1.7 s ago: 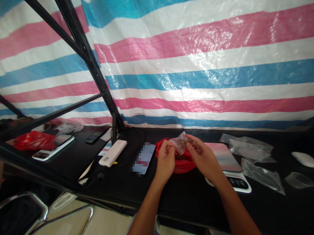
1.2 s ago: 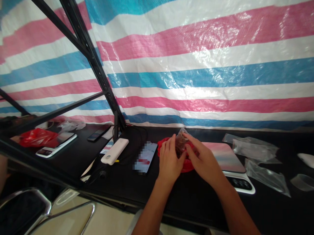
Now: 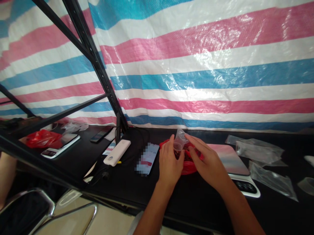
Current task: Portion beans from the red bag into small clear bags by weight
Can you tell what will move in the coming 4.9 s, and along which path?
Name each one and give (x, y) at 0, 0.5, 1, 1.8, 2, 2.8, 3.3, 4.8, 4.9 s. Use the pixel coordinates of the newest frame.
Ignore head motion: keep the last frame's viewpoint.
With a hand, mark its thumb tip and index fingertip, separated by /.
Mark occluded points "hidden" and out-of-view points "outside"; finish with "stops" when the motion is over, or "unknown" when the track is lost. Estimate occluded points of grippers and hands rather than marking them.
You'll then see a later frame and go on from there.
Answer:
small clear zip bag: (180, 140) (179, 140) (230, 138) (239, 142) (239, 142) (239, 142) hidden (183, 165) (188, 169)
red plastic bag of beans: (180, 157) (180, 157) (183, 155) (183, 154) (183, 151) (181, 158) (184, 155) (183, 153) (183, 153)
left hand: (181, 150)/(174, 135) (178, 149)/(174, 136) (168, 145)/(165, 137) (166, 144)/(166, 141) (164, 143)/(164, 140) (168, 150)/(169, 144) (170, 156)/(167, 143) (197, 162)/(193, 157) (201, 167)/(198, 167)
right hand: (190, 146)/(183, 135) (191, 146)/(183, 135) (228, 141)/(231, 135) (205, 139)/(203, 138) (211, 138)/(209, 136) (197, 158)/(188, 150) (218, 140)/(215, 137) (295, 156)/(287, 149) (302, 165)/(303, 153)

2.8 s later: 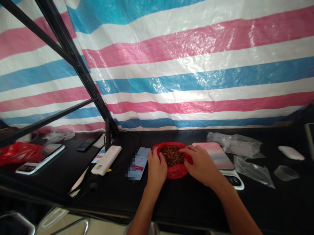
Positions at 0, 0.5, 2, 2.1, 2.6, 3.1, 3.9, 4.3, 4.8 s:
small clear zip bag: (221, 139) hidden (172, 167) (177, 171) (151, 160) (168, 167) (163, 160) (159, 159) (163, 161)
small clear plastic scoop cup: (286, 173) (286, 173) (286, 173) (286, 173) (270, 149) (184, 151) (176, 154) stops
left hand: (159, 153)/(160, 146) (161, 159)/(159, 146) (184, 163)/(181, 158) (189, 168)/(186, 167) (157, 152)/(154, 155) (167, 164)/(167, 164) (167, 161)/(165, 153) (160, 159)/(159, 155) (168, 160)/(166, 160)
right hand: (187, 158)/(179, 151) (205, 139)/(202, 136) (269, 149)/(263, 142) (276, 156)/(276, 145) (254, 146)/(262, 142) (187, 155)/(178, 150) (177, 155)/(173, 152) (174, 153)/(173, 147) (173, 152)/(172, 145)

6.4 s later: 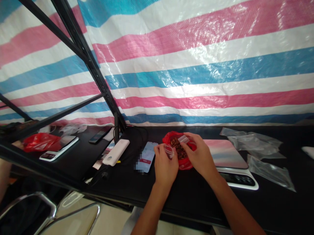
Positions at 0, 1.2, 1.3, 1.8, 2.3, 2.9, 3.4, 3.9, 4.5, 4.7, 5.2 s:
small clear plastic scoop cup: (184, 140) (179, 149) (178, 148) (177, 147) (172, 147) (176, 146) (176, 144) (187, 151) (184, 149) (186, 145) (177, 148)
right hand: (183, 141)/(183, 133) (182, 149)/(175, 145) (181, 148)/(175, 144) (181, 148)/(177, 143) (177, 150)/(172, 143) (180, 148)/(172, 143) (181, 145)/(175, 140) (192, 151)/(183, 147) (184, 149)/(178, 146) (185, 145)/(181, 140) (182, 148)/(173, 146)

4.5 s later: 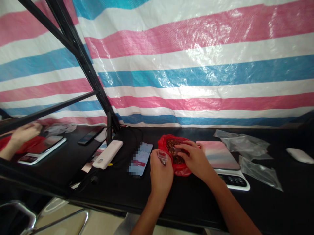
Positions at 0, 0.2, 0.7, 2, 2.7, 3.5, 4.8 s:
small clear zip bag: (163, 157) (164, 156) (168, 155) (162, 154) (164, 155) (168, 163) (168, 158)
small clear plastic scoop cup: (179, 151) (181, 147) (172, 150) (178, 153) (170, 150) (182, 151) (173, 155)
left hand: (166, 155)/(165, 153) (165, 155)/(164, 150) (168, 157)/(168, 151) (166, 154)/(164, 152) (169, 153)/(166, 147) (170, 161)/(167, 163) (168, 158)/(169, 156)
right hand: (180, 151)/(174, 147) (181, 147)/(177, 142) (177, 150)/(169, 149) (179, 153)/(174, 151) (175, 151)/(168, 148) (186, 153)/(177, 149) (176, 153)/(171, 150)

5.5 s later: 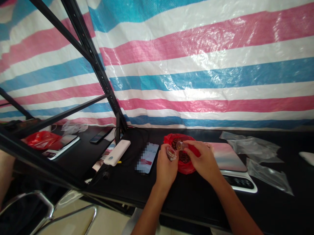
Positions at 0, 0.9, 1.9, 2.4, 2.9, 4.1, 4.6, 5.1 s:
small clear zip bag: (171, 153) (223, 149) (223, 157) (222, 155) (192, 148) (202, 149) (224, 154) (225, 155)
left hand: (175, 152)/(172, 149) (182, 156)/(174, 139) (169, 150)/(173, 146) (164, 150)/(170, 148) (161, 150)/(168, 150) (161, 149)/(167, 152) (165, 149)/(171, 153) (178, 152)/(186, 157)
right hand: (185, 148)/(182, 144) (227, 139)/(227, 137) (241, 142)/(236, 140) (217, 150)/(224, 144) (194, 152)/(189, 140) (201, 150)/(199, 142) (235, 145)/(230, 141) (251, 145)/(245, 142)

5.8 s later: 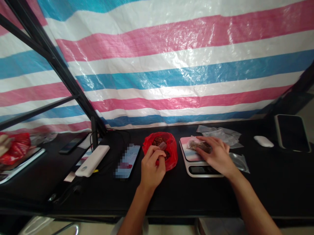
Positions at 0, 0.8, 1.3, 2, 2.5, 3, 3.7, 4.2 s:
small clear zip bag: (199, 146) (170, 150) (197, 146) (197, 148) (197, 148) (188, 141) (162, 151) (166, 150)
left hand: (159, 153)/(166, 157) (149, 151)/(155, 155) (149, 151)/(155, 155) (151, 151)/(158, 155) (154, 151)/(160, 156) (162, 153)/(166, 150) (157, 145)/(158, 144) (163, 147)/(164, 145)
right hand: (196, 145)/(196, 138) (173, 152)/(166, 147) (193, 144)/(194, 138) (211, 136)/(206, 137) (204, 138)/(201, 138) (188, 143)/(189, 140) (169, 145)/(173, 139) (173, 146)/(173, 136)

